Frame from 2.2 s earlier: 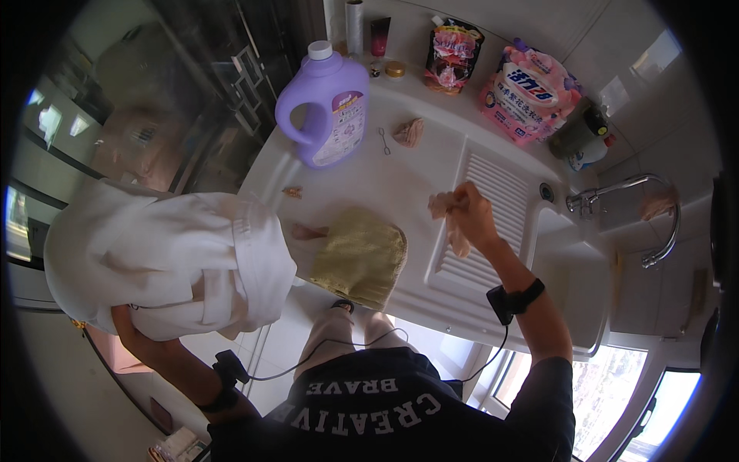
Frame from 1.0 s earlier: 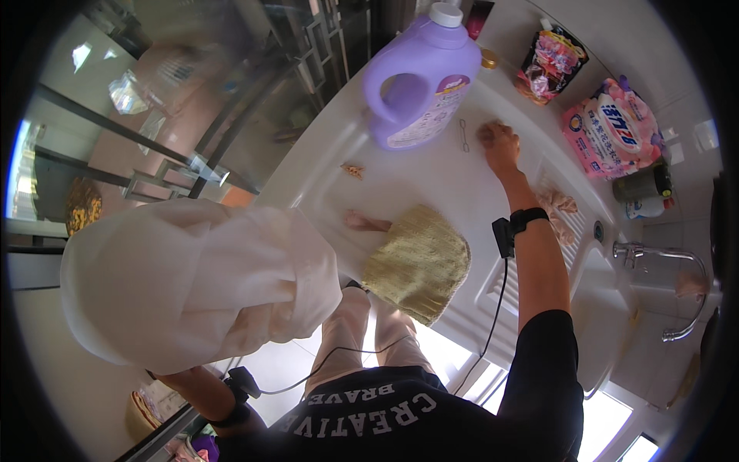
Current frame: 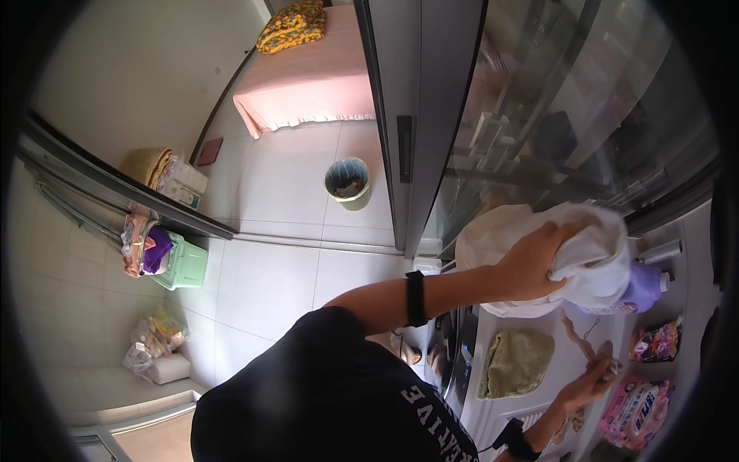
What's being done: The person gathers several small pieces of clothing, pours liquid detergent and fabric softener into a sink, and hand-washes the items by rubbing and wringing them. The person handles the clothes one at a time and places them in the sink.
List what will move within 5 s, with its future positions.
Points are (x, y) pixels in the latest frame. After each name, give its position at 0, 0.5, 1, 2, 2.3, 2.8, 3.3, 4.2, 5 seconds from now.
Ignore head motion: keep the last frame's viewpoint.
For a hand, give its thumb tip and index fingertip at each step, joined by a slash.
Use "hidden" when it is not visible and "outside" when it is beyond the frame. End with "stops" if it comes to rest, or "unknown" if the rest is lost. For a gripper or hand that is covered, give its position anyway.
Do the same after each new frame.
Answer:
white garment: (543, 256) (507, 263) (596, 354) stops
sheer beige sock: (575, 333) (542, 369) (582, 357) (577, 368) (592, 355) (583, 371) (581, 367) outside hidden
sheer beige sock: (604, 356) (589, 368) (579, 384) (559, 421) (559, 418) (557, 404) (557, 423) (550, 433) (550, 433)
left hand: (560, 285)/(573, 235) (561, 336)/(578, 296) (581, 335)/(579, 335) (597, 312)/(603, 314) (606, 317)/(613, 321) (621, 327)/(632, 326) (612, 289)/(623, 292) (531, 442)/(525, 438) outside
right hand: (606, 361)/(604, 356) (593, 369)/(591, 358) (590, 383)/(589, 373) (569, 417)/(571, 412) (562, 413)/(563, 407) (534, 397)/(549, 380) (538, 412)/(551, 404) outside unknown

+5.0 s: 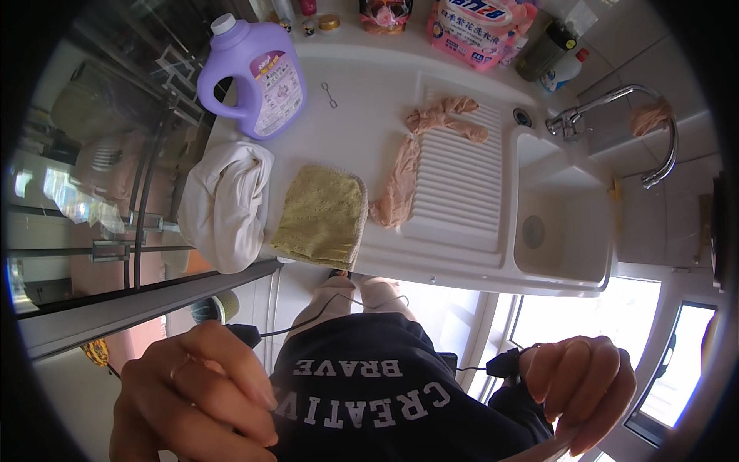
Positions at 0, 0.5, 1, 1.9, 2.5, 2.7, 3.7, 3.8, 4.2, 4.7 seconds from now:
sheer beige sock: (543, 452) (248, 180) (276, 170) hidden hidden (311, 168) stops
sheer beige sock: (455, 106) (455, 106) (455, 106) (455, 106) (455, 106) (455, 106) (465, 160) (467, 166) (493, 220) (486, 252)
bunched pinkish-beige stockings: (650, 115) (650, 115) (650, 115) (547, 81) (294, 179) (226, 139) (254, 152) stops
left hand: outside (226, 169)/(223, 164) (268, 164)/(262, 154) (330, 195)/(318, 154) (269, 179)/(274, 171) (211, 144)/(209, 139) (370, 197)/(361, 168) (391, 210)/(385, 182) (475, 255)/(461, 237) (468, 255)/(465, 247)
right hand: (569, 455)/(580, 448) (400, 211)/(392, 180) (424, 206)/(417, 191) (551, 128)/(558, 133) (419, 212)/(418, 194) (431, 197)/(433, 181) (473, 183)/(472, 177) (482, 194)/(481, 188) (498, 226)/(500, 224) (497, 252)/(506, 246)

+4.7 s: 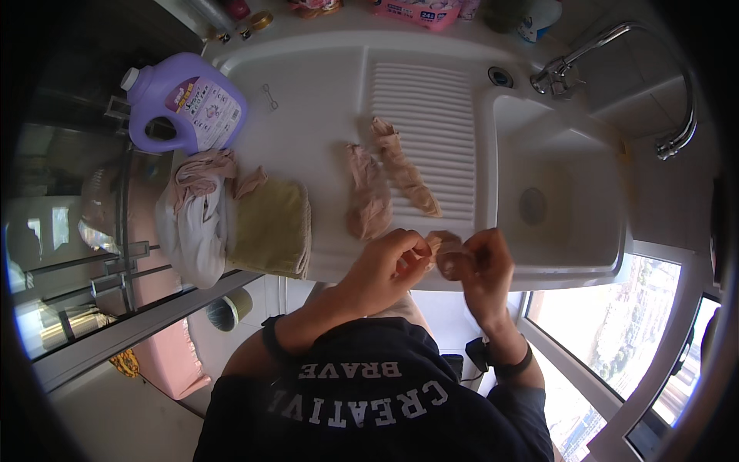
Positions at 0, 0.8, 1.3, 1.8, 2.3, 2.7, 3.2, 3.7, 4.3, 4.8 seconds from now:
sheer beige sock: (368, 194) (263, 147) (255, 140) stops
sheer beige sock: (448, 253) (432, 194) (410, 219) (394, 211) (379, 205) (367, 223) (366, 218) (362, 213) (355, 223) (386, 179)
left hand: (422, 259)/(420, 249) (239, 164)/(229, 148) (397, 207)/(394, 206) (371, 201)/(364, 180) (363, 211)/(350, 183) (356, 211)/(343, 179) (359, 212)/(352, 192) (347, 192)/(339, 172) (325, 213)/(365, 201) (283, 192)/(290, 192)
right hand: (462, 252)/(471, 245) (449, 192)/(441, 168) (415, 230)/(417, 205) (407, 241)/(410, 191) (407, 203)/(416, 168) (384, 234)/(397, 198) (374, 231)/(388, 200) (376, 221)/(398, 177) (391, 188)/(384, 167) (501, 147)/(493, 150)

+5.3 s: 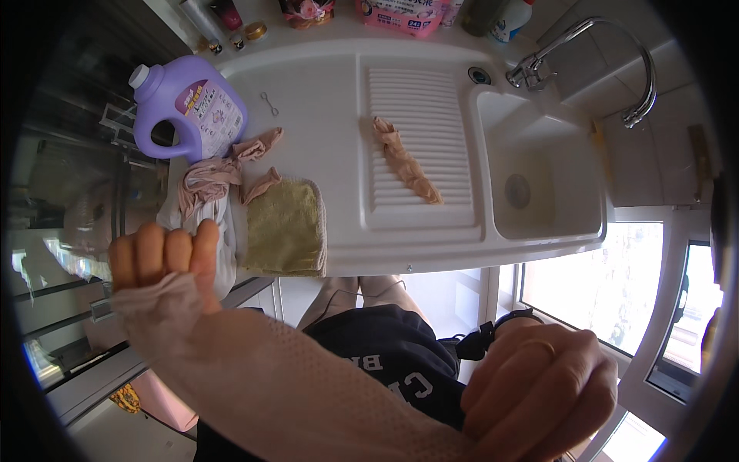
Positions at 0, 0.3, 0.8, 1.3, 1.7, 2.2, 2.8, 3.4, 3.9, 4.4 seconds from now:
sheer beige sock: (283, 387) (291, 397) (485, 147) (451, 155) hidden hidden hidden hidden hidden hidden
sheer beige sock: (405, 162) (405, 162) (405, 162) (397, 164) (355, 186) (373, 199) (341, 175) (336, 162) (332, 164) (311, 179)
left hand: (155, 274)/(147, 277) (186, 268)/(156, 298) (286, 202)/(302, 188) (326, 195)/(338, 195) (333, 159)/(338, 168) (363, 182)/(355, 191) (325, 164)/(307, 145) (322, 163)/(305, 143) (309, 161)/(312, 148) (285, 165)/(308, 156)
right hand: outside outside/(513, 457) (490, 135)/(485, 120) (384, 140)/(385, 132) (376, 186)/(371, 176) (387, 172)/(393, 160) (360, 177)/(364, 146) (339, 175)/(343, 139) (354, 157)/(353, 127) (323, 161)/(326, 160)

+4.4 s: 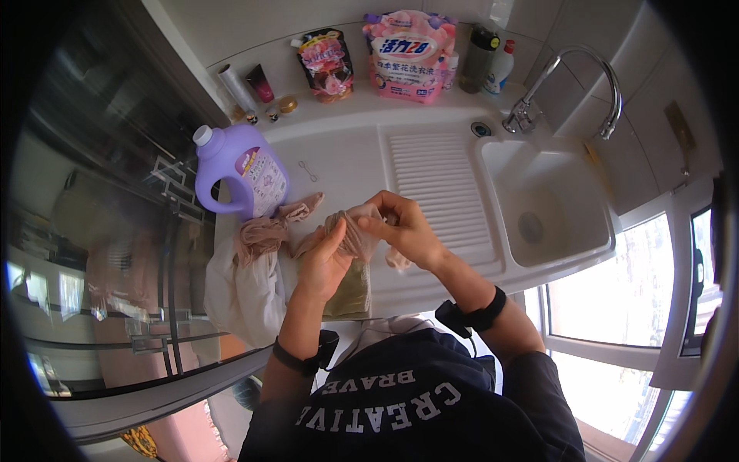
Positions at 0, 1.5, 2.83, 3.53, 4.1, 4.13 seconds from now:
white garment: (246, 292) (246, 292) (248, 218) (553, 197) stops
sheer beige sock: (356, 232) (524, 220) (524, 220) hidden hidden hidden
left hand: (339, 218)/(357, 211) (268, 297)/(227, 265) (217, 299)/(189, 271) (372, 265)/(361, 212) (341, 268)/(320, 228) (339, 269)/(318, 230)
right hand: (370, 214)/(370, 214) (377, 273)/(364, 246) (312, 317)/(274, 234) (541, 196)/(566, 169) (429, 36)/(463, 29) (429, 34)/(463, 27)

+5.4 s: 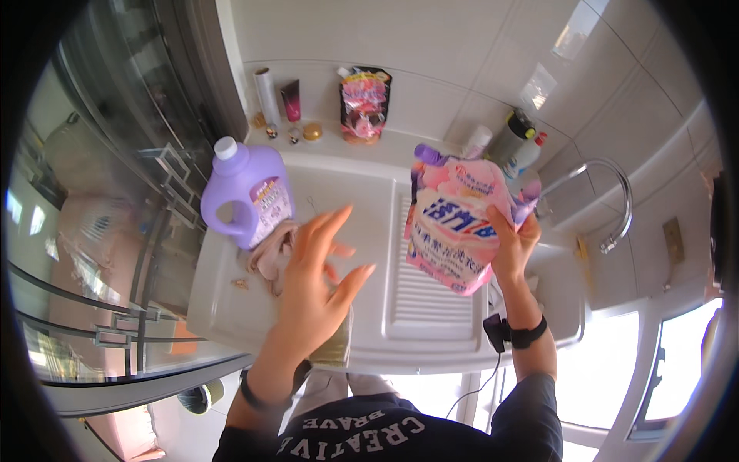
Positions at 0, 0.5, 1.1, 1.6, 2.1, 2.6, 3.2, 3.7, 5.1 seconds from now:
pink detergent pouch: (460, 222) (514, 366) (564, 362) (560, 358) (558, 355) (555, 354) (550, 350) stops
small purple pouch cap: (423, 151) (517, 319) (571, 326) (562, 315) (556, 313) hidden hidden hidden hidden
left hand: (361, 269)/(351, 221) (509, 317)/(506, 307) (561, 316)/(553, 313) (555, 313)/(547, 307) (552, 310)/(539, 310) (540, 287)/(519, 303) (522, 289)/(504, 306) (516, 290)/(499, 307) (510, 302)/(495, 318)
right hand: (492, 209)/(499, 202) (537, 363)/(547, 366) (577, 360)/(582, 360) (575, 350)/(579, 347) (574, 345)/(579, 344) (571, 343)/(576, 344) (566, 333)/(572, 334) (563, 329)/(571, 331) (562, 327)/(568, 323)

